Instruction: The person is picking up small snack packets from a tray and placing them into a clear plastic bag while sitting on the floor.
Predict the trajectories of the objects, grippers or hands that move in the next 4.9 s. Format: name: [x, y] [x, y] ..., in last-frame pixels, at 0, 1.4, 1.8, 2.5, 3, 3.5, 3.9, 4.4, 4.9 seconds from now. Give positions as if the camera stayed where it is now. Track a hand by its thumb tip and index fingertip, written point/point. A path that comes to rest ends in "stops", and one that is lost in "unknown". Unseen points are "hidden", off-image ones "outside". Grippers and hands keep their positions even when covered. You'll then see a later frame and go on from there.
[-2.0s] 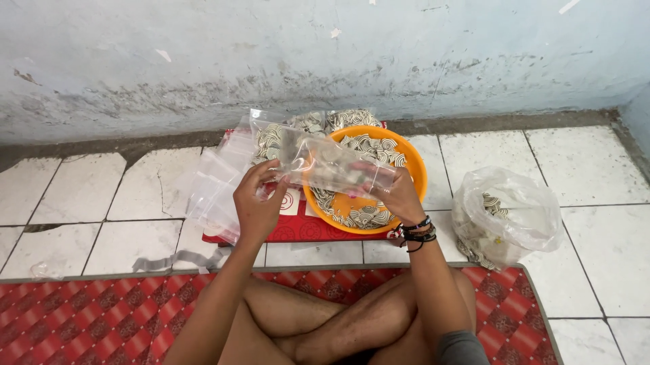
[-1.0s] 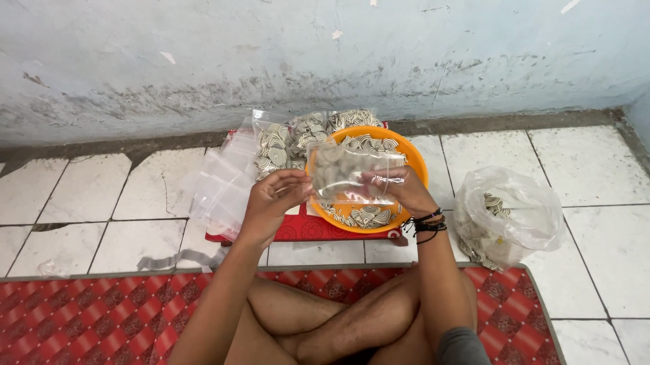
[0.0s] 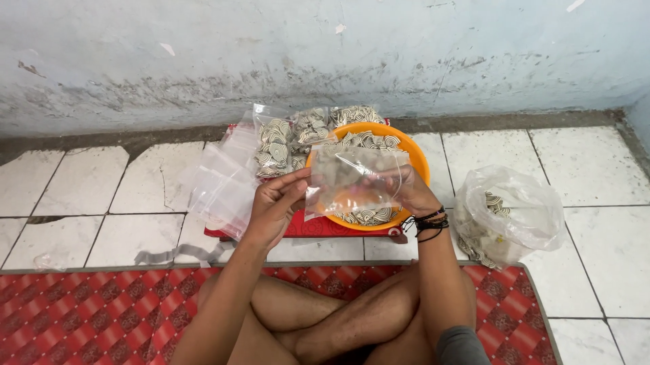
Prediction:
clear plastic zip bag: [351, 180] [349, 178] [340, 177] [331, 174] [316, 192] [314, 194] [308, 192] stops
striped spiral snack pieces: hidden hidden hidden hidden hidden hidden hidden [366, 176] [380, 173]
left hand: [302, 186]/[307, 170] [296, 185]/[302, 182] [306, 198]/[295, 164] [299, 199]/[272, 158] [332, 201]/[326, 172] [330, 208]/[311, 175] [335, 217]/[303, 174] stops
right hand: [385, 181]/[375, 173] [373, 190]/[372, 172] [369, 188]/[365, 169] [366, 187]/[361, 173] [349, 204]/[340, 197] [351, 187]/[345, 181] [363, 193]/[368, 166] [363, 181]/[364, 168] [369, 175]/[377, 169]

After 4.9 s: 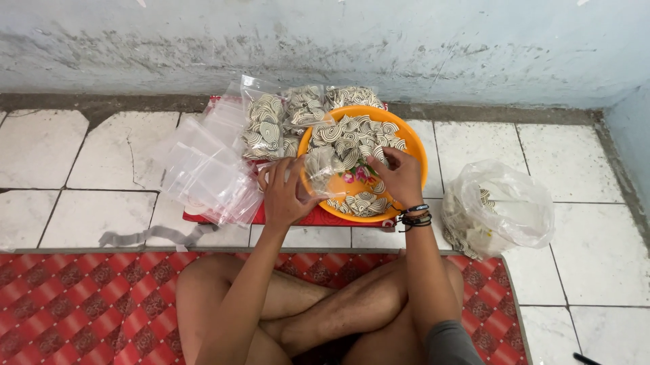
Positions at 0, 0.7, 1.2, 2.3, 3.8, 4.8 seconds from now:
striped spiral snack pieces: [382, 157] [354, 163] [352, 165] [302, 183] stops
right hand: [370, 159]/[379, 153] [345, 174]/[352, 152] [348, 173]/[346, 155] [365, 164]/[363, 155] [359, 190]/[350, 186] [342, 206]/[343, 200]

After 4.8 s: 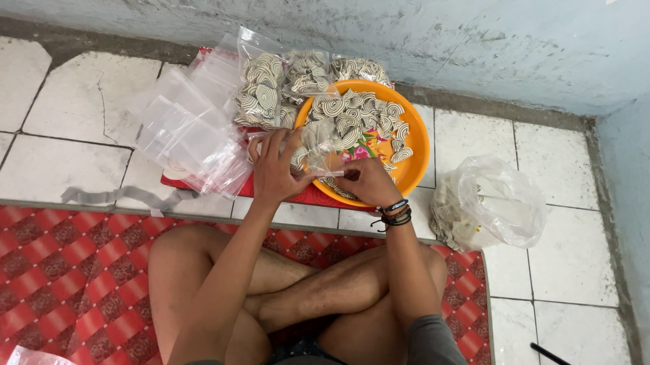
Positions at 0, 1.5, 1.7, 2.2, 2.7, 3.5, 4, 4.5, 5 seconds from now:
right hand: [339, 184]/[339, 178] [360, 157]/[360, 151] [359, 148]/[358, 141] [361, 169]/[360, 157] [353, 180]/[351, 171] [358, 146]/[356, 141] [344, 183]/[349, 177] [348, 175]/[342, 167] [332, 181]/[333, 174]

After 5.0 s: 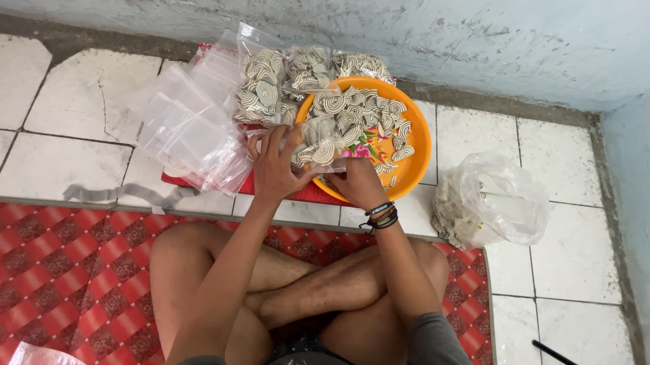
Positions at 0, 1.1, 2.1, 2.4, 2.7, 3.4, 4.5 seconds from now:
right hand: [331, 178]/[332, 170] [327, 182]/[330, 174] [357, 154]/[358, 145] [353, 191]/[354, 177] [358, 179]/[358, 167] [349, 177]/[348, 171] [336, 176]/[336, 169]

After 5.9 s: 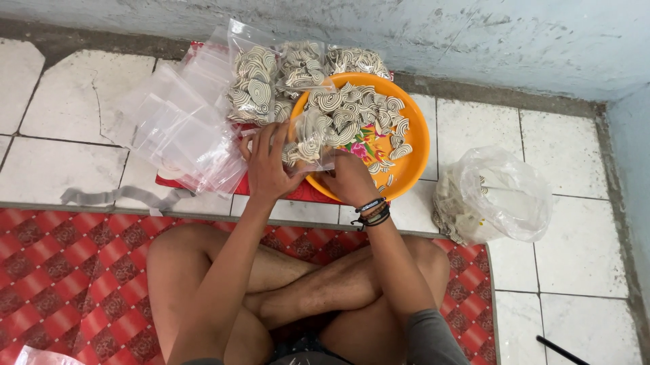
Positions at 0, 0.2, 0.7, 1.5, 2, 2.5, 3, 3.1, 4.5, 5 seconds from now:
right hand: [325, 174]/[325, 164] [330, 178]/[330, 165] [349, 153]/[353, 141] [330, 145]/[325, 136] [321, 151]/[320, 144] [309, 163]/[304, 161] [341, 126]/[353, 94] [334, 139]/[340, 103] [335, 146]/[331, 131] [334, 140]/[326, 138]

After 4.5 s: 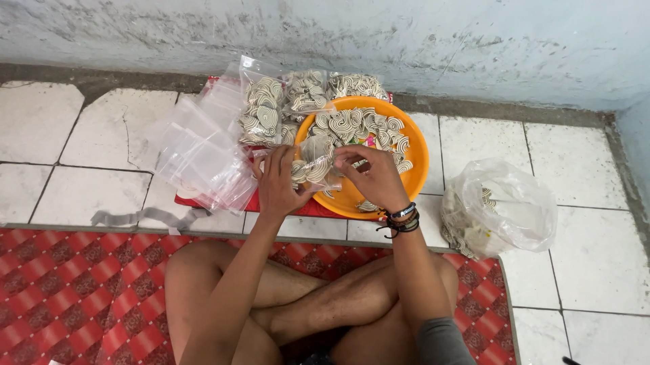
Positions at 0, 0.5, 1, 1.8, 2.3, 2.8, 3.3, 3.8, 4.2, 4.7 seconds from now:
striped spiral snack pieces: hidden hidden hidden hidden hidden hidden hidden hidden [356, 154] [357, 140]
right hand: [340, 165]/[335, 151] [338, 159]/[331, 158] [333, 162]/[328, 176] [325, 164]/[322, 186] [316, 172]/[323, 204] [349, 169]/[352, 150] [360, 170]/[354, 155] [351, 180]/[352, 145] [359, 160]/[359, 153] [353, 147]/[359, 140]

